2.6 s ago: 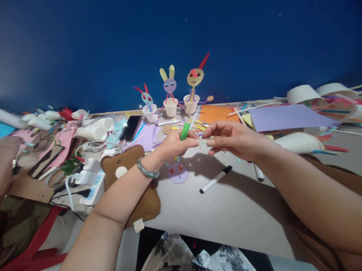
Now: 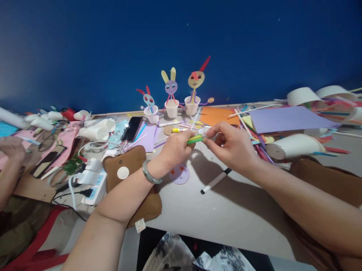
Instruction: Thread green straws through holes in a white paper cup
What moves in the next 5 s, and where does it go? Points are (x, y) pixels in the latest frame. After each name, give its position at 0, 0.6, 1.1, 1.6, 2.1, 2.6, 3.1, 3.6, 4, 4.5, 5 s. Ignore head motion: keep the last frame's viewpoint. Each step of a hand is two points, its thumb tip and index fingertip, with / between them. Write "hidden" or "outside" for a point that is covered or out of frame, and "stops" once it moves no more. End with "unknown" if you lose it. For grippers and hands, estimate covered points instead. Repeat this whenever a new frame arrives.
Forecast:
bunch of green and yellow straws: (193, 140) (183, 132) (187, 137) (186, 138) (187, 138) (185, 132) (190, 136) (188, 136) (190, 137) (192, 139) (190, 137)
left hand: (190, 142)/(194, 143) (201, 138)/(193, 134) (200, 146)/(197, 141) (200, 147)/(197, 142) (200, 147)/(197, 144) (196, 137)/(191, 137) (191, 138)/(188, 142) (188, 138)/(187, 140) (190, 139)/(188, 143) (188, 142)/(187, 143) (189, 140)/(185, 143)
right hand: (199, 139)/(210, 139) (200, 139)/(214, 134) (206, 141)/(217, 135) (206, 141)/(219, 135) (202, 144)/(216, 137) (200, 135)/(219, 133) (196, 137)/(217, 139) (198, 137)/(217, 139) (198, 137)/(218, 138) (196, 140)/(216, 139) (198, 138)/(216, 136)

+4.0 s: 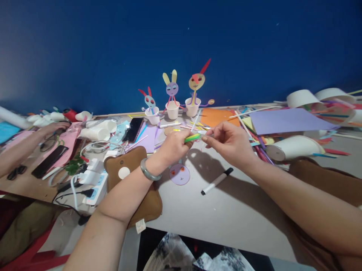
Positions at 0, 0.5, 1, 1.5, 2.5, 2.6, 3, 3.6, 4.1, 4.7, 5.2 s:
bunch of green and yellow straws: (191, 139) (193, 140) (190, 138) (195, 143) (194, 143) (194, 142) (188, 138) (194, 143) (181, 129) (182, 131) (175, 124)
roll of clear tape: (203, 136) (205, 138) (205, 136) (207, 137) (206, 138) (206, 138) (199, 140) (205, 139) (202, 138) (202, 139) (206, 129)
left hand: (191, 140)/(189, 144) (189, 143)/(188, 144) (189, 141)/(186, 144) (188, 144)/(190, 145) (189, 143)/(190, 144) (189, 144)/(190, 144) (189, 144)/(185, 145) (189, 145)/(193, 142) (189, 130)/(184, 140) (197, 134)/(187, 140) (191, 122)/(183, 132)
right hand: (199, 138)/(219, 139) (197, 141)/(217, 140) (199, 139)/(216, 138) (196, 141)/(215, 140) (197, 140)/(215, 139) (196, 140)/(214, 139) (198, 140)/(213, 137) (196, 142)/(211, 138) (202, 138)/(215, 133) (197, 144)/(207, 135) (205, 131)/(216, 129)

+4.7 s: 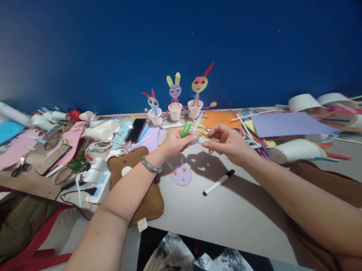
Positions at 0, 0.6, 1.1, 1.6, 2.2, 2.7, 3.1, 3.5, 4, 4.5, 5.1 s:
bunch of green and yellow straws: (185, 132) (178, 125) (174, 122) (184, 132) (190, 139) (188, 138) (185, 134) (185, 132) (185, 131) (188, 133) (189, 134)
roll of clear tape: (204, 141) (210, 130) (203, 137) (199, 149) (200, 161) (197, 161) (194, 158) (195, 158) (189, 153) (192, 156) (192, 156)
black-handled scissors: hidden hidden hidden hidden (224, 139) (222, 134) (221, 132) (225, 128) (222, 139) (214, 144) (214, 144)
left hand: (200, 135)/(189, 141) (195, 124)/(186, 133) (188, 121)/(182, 128) (195, 134)/(191, 137) (202, 147)/(194, 149) (198, 147)/(194, 147) (195, 144)/(187, 142) (195, 141)/(192, 138) (192, 141)/(193, 137) (194, 142)/(194, 139) (192, 142)/(195, 141)
right hand: (200, 145)/(210, 136) (208, 133)/(218, 131) (200, 143)/(208, 135) (210, 135)/(213, 137) (227, 134)/(229, 137) (222, 134)/(225, 132) (223, 133)/(227, 134) (230, 133)/(237, 129) (231, 146)/(234, 138) (224, 149)/(229, 143) (224, 149)/(230, 142)

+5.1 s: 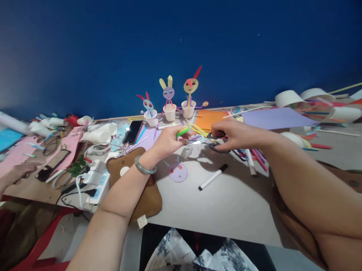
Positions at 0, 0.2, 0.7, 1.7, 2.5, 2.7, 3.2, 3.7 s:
bunch of green and yellow straws: (182, 132) (183, 132) (183, 133) (169, 126) (168, 125) (170, 126) (178, 131) (180, 132)
black-handled scissors: (206, 141) (207, 141) (208, 141) (208, 137) (210, 134) (208, 137) stops
left hand: (186, 140)/(189, 138) (186, 140)/(188, 140) (186, 140)/(188, 140) (186, 128)/(178, 131) (184, 128)/(175, 129) (190, 131)/(180, 133) (198, 135)/(188, 139) (199, 137)/(192, 140)
right hand: (216, 145)/(221, 138) (216, 146)/(221, 139) (216, 146)/(223, 141) (215, 141)/(224, 136) (214, 138)/(219, 135) (210, 139)/(213, 134) (194, 137)/(194, 137) (197, 135)/(199, 139)

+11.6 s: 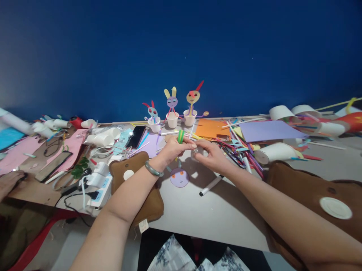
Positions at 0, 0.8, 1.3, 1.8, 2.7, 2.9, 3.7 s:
bunch of green and yellow straws: (180, 139) (181, 141) (186, 148) (191, 148) (191, 153) (189, 152) (192, 141)
roll of clear tape: (195, 153) (204, 150) (210, 148) hidden hidden hidden hidden
left hand: (200, 145)/(194, 146) (200, 146)/(191, 145) (195, 139)/(194, 143) (203, 140)/(200, 148) (203, 142)/(200, 147) (203, 142)/(198, 147) (199, 136)/(196, 144)
right hand: (195, 154)/(191, 150) (193, 147)/(194, 149) (203, 134)/(206, 138) (202, 143)/(204, 145) (202, 144)/(204, 147) (202, 145)/(204, 148) (201, 146)/(203, 150)

